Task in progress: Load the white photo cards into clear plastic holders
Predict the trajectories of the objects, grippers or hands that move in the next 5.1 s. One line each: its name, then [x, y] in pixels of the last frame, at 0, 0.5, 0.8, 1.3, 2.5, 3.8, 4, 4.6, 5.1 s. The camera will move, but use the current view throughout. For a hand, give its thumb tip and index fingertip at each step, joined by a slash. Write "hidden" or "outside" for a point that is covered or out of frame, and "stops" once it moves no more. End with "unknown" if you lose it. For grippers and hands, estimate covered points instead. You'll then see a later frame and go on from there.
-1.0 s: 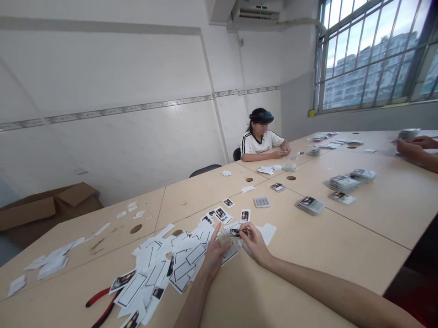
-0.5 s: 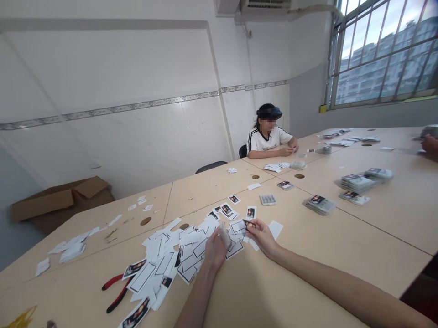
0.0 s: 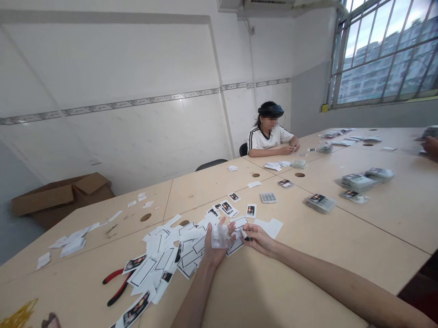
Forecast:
clear plastic holder: [220, 237] [218, 239] [224, 234] [241, 239] [239, 242] [243, 247] stops
left hand: [211, 223]/[225, 217] [205, 226]/[223, 216] [213, 223]/[224, 215] [231, 226]/[240, 220] [233, 230]/[242, 224] [238, 235]/[248, 235] [239, 235]/[248, 234] [240, 236]/[250, 237] [240, 233]/[250, 238]
right hand: [244, 234]/[246, 232] [245, 234]/[244, 231] [246, 230]/[246, 229] [247, 232]/[245, 230] [246, 237]/[248, 233] [246, 239]/[243, 237] [246, 238]/[243, 239] [245, 242]/[247, 241] [247, 241]/[242, 240]

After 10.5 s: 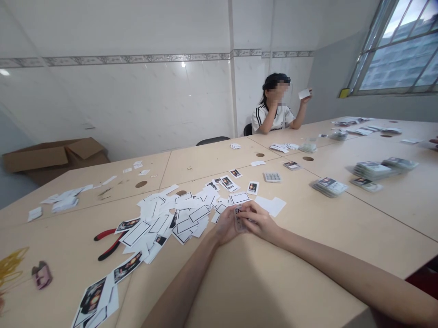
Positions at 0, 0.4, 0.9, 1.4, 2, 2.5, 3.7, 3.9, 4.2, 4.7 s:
white photo card: [241, 213] [241, 213] [241, 211] [241, 210] [242, 209] [242, 206] stops
right hand: [244, 218]/[235, 218] [244, 221]/[236, 222] [248, 211]/[241, 199] [248, 210]/[242, 199] [250, 207]/[244, 195] stops

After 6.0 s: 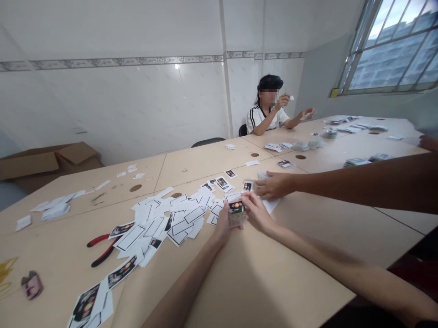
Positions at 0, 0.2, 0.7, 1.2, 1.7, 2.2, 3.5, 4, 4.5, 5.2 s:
clear plastic holder: [237, 215] [236, 215] [235, 205] [241, 204] [239, 207] [241, 205] [231, 201] stops
clear holder with pale contents: hidden hidden [250, 185] [250, 185] [250, 185] [250, 185] hidden hidden [240, 173] [238, 172]
left hand: [226, 201]/[242, 204] [229, 203]/[243, 204] [227, 202]/[233, 196] [244, 211]/[241, 203] [237, 205]/[236, 207] [240, 206]/[240, 206] [233, 205]/[228, 207] stops
right hand: [245, 196]/[244, 199] [235, 210]/[237, 206] [238, 207]/[241, 196] [247, 194]/[242, 186] [245, 198]/[238, 185] [244, 198]/[239, 188] unknown

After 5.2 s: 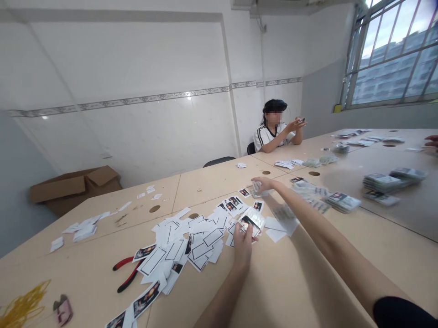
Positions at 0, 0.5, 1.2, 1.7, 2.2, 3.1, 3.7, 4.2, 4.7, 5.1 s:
stack of clear plastic holders: [300, 206] [300, 206] [300, 206] [285, 198] [259, 188] [260, 187] [260, 187] hidden hidden hidden
small bunch of clear plastic holders: [285, 214] [285, 214] [285, 214] [285, 214] [285, 214] [285, 214] [278, 212] [258, 189] stops

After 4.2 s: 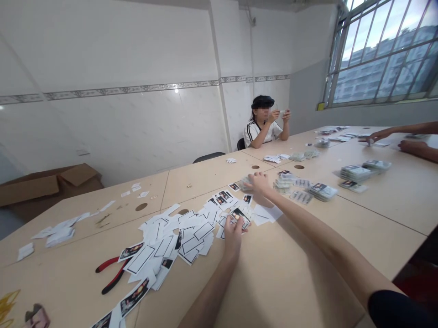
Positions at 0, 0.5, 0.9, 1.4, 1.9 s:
small stack of clear plastic holders: [283, 184] [282, 185] [281, 186] [245, 183] [245, 183]

